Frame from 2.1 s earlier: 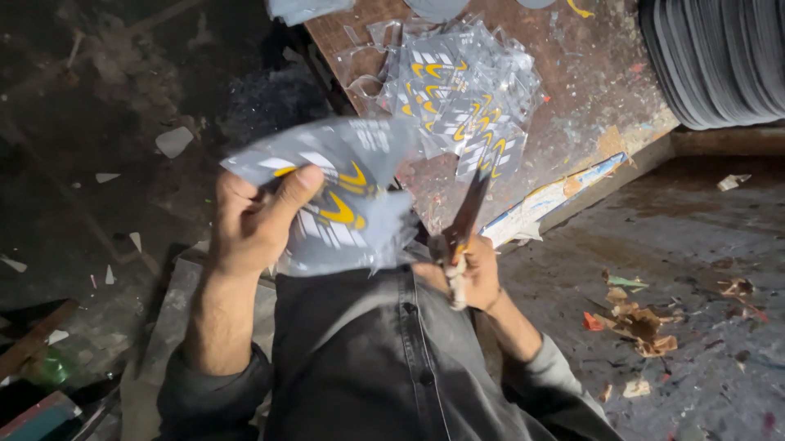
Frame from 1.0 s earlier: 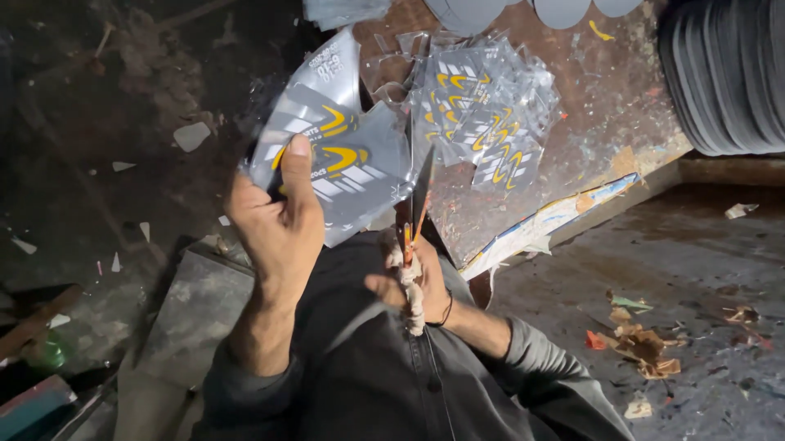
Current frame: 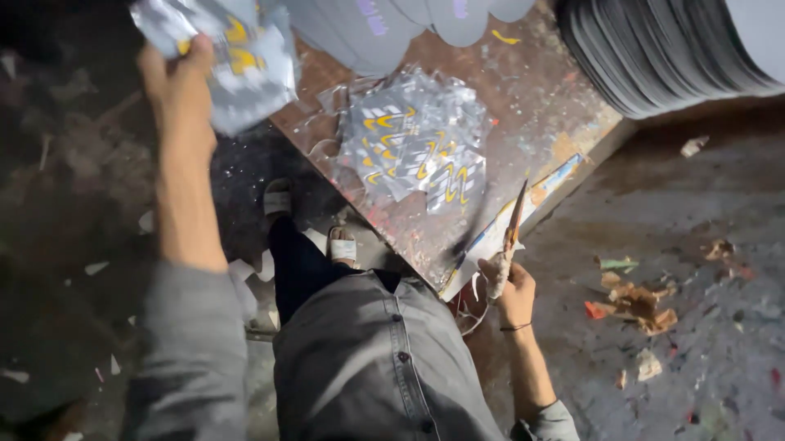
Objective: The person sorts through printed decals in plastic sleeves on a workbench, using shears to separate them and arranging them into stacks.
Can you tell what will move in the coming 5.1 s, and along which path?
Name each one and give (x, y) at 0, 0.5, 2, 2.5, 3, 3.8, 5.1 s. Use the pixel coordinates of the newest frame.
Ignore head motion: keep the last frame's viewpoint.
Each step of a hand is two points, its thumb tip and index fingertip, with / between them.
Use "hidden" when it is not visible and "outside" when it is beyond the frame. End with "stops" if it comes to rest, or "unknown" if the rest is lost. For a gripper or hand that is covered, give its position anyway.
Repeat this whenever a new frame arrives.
orange shears with cloth-wrapped handles: (509, 243) (514, 240) (571, 118) (563, 135) stops
stack of grey and yellow decals: (227, 55) (286, 83) (308, 103) stops
left hand: (202, 40)/(171, 23) (273, 72)/(258, 47) (292, 210)/(258, 201) (399, 189)/(375, 158) (396, 203)/(366, 169) (347, 236)/(356, 186) (347, 242)/(341, 183)
right hand: (484, 264)/(489, 271) (485, 257)/(489, 262) (532, 130)/(551, 118) (443, 158)/(475, 137) (482, 226)/(484, 203) (469, 209)/(473, 203) (401, 214)/(411, 211)

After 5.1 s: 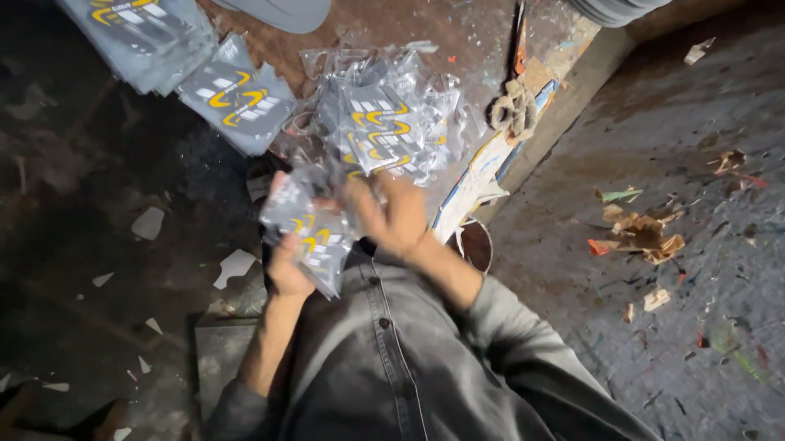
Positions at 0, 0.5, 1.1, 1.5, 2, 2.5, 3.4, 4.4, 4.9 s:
stack of grey and yellow decals: (310, 233) (294, 239) (306, 241) (312, 245) (298, 241) (292, 239) (313, 245) (287, 235) (283, 225)
left hand: (291, 237)/(282, 176) (285, 244)/(265, 175) (250, 261)/(275, 177) (258, 257)/(281, 180) (282, 244)/(271, 179) (273, 250)/(267, 181) (271, 251)/(297, 172) (271, 254)/(269, 179) (281, 233)/(253, 167)
right hand: (352, 196)/(366, 190) (406, 169)/(408, 148) (429, 174)/(430, 150) (362, 176)/(383, 132) (346, 245)/(345, 236) (378, 219)/(367, 202) (337, 308)/(331, 270) (414, 157)/(414, 143) (346, 208)/(370, 161)

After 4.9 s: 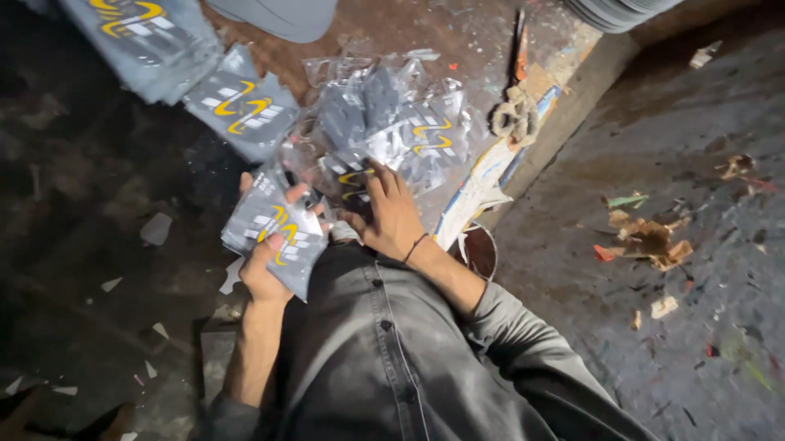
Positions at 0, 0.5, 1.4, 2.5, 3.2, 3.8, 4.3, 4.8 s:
orange shears with cloth-wrapped handles: (516, 83) (516, 83) (516, 83) (516, 83) (521, 82) (425, 226) (367, 257) (370, 247)
stack of grey and yellow decals: (277, 233) (280, 243) (298, 240) (300, 253) (303, 241) (286, 208) (290, 195) (324, 241)
left hand: (275, 240)/(248, 176) (252, 247)/(257, 183) (291, 243)/(282, 179) (284, 260)/(294, 187) (315, 271)/(317, 197) (294, 235)/(290, 175) (311, 253)/(295, 159) (349, 287)/(347, 220)
right hand: (342, 215)/(365, 168) (393, 217)/(385, 204) (346, 235)/(344, 227) (346, 324)/(317, 223) (508, 114)/(529, 116) (447, 266)/(431, 241) (448, 301)/(388, 296) (397, 323)/(356, 242)

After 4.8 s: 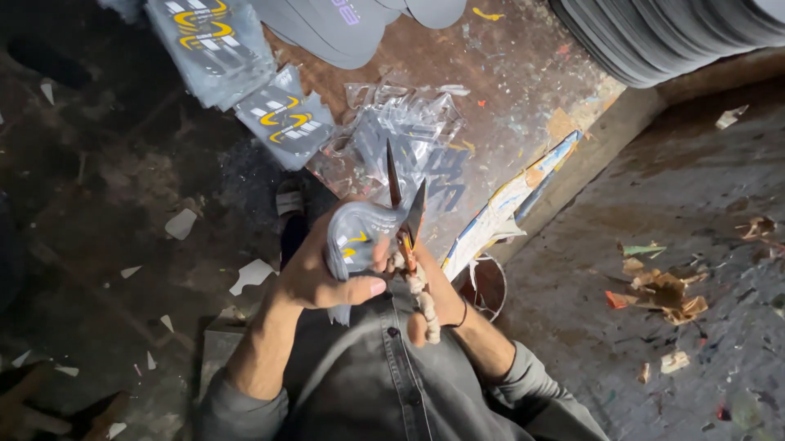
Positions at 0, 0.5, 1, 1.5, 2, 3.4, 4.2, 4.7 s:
orange shears with cloth-wrapped handles: (408, 251) (398, 274) (412, 282) (418, 297) (424, 300) (406, 286) (23, 375) outside
stack of grey and yellow decals: (358, 243) (353, 252) (358, 255) (365, 264) (365, 265) (211, 283) outside outside
left hand: (376, 290)/(382, 225) (359, 279)/(375, 242) (377, 266)/(371, 262) (387, 287)/(393, 263) (388, 291)/(393, 262) (225, 297)/(220, 262) outside outside
right hand: (417, 332)/(385, 249) (384, 302)/(411, 234) (407, 284)/(416, 269) (415, 290)/(432, 274) (423, 292)/(441, 267) (452, 315)/(416, 285) (151, 427)/(152, 359) (119, 427)/(113, 311)

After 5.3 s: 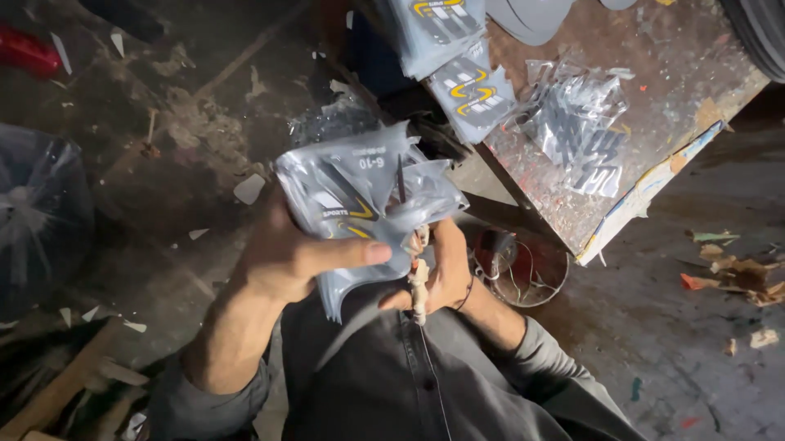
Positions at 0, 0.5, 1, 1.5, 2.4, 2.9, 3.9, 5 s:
orange shears with cloth-wrapped handles: (415, 251) (428, 275) (434, 283) (434, 288) (509, 308) (525, 284) (602, 174) (639, 125)
stack of grey and yellow decals: (362, 211) (404, 224) (418, 227) (432, 226) (550, 189) (623, 263) (430, 187) (519, 37)
left hand: (373, 246)/(373, 193) (414, 262)/(401, 196) (420, 265)/(419, 201) (428, 261)/(426, 210) (479, 165)/(451, 138) (503, 212)/(466, 195) (390, 181)/(392, 176) (437, 66)/(389, 45)
right hand: (386, 309)/(408, 200) (409, 305)/(425, 232) (414, 285)/(431, 233) (421, 283)/(437, 244) (580, 360)/(486, 312) (482, 279)/(476, 278) (578, 201)/(576, 202) (543, 148)/(570, 115)

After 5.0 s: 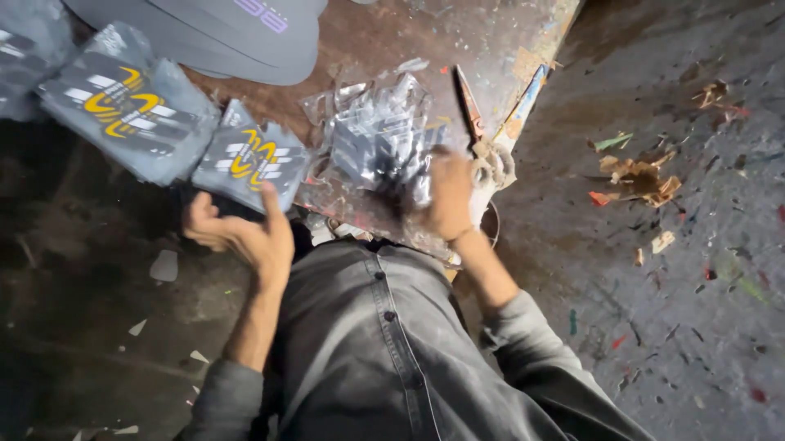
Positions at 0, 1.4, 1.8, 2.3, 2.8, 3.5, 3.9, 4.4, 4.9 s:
thin bunch of clear printed decals: hidden (408, 194) (350, 228) (353, 261) (427, 230) (438, 244) (418, 257) (408, 271) (433, 277)
single clear printed decal: hidden hidden (439, 151) (488, 144) (516, 136) (468, 239) (469, 228) (492, 202) (422, 262)
left hand: (269, 183)/(206, 195) (354, 219)/(354, 206) (321, 233)/(347, 202) (300, 259)/(355, 227) (383, 224)/(429, 166) (415, 208)/(454, 195) (400, 241)/(424, 200) (363, 251)/(405, 209) (366, 255)/(436, 217)
right hand: (423, 192)/(430, 155) (422, 228)/(413, 209) (464, 177)/(444, 159) (512, 177)/(520, 174) (529, 180)/(536, 169) (505, 225)/(492, 217) (443, 266)/(457, 213) (515, 192)/(550, 157) (471, 246)/(448, 234)

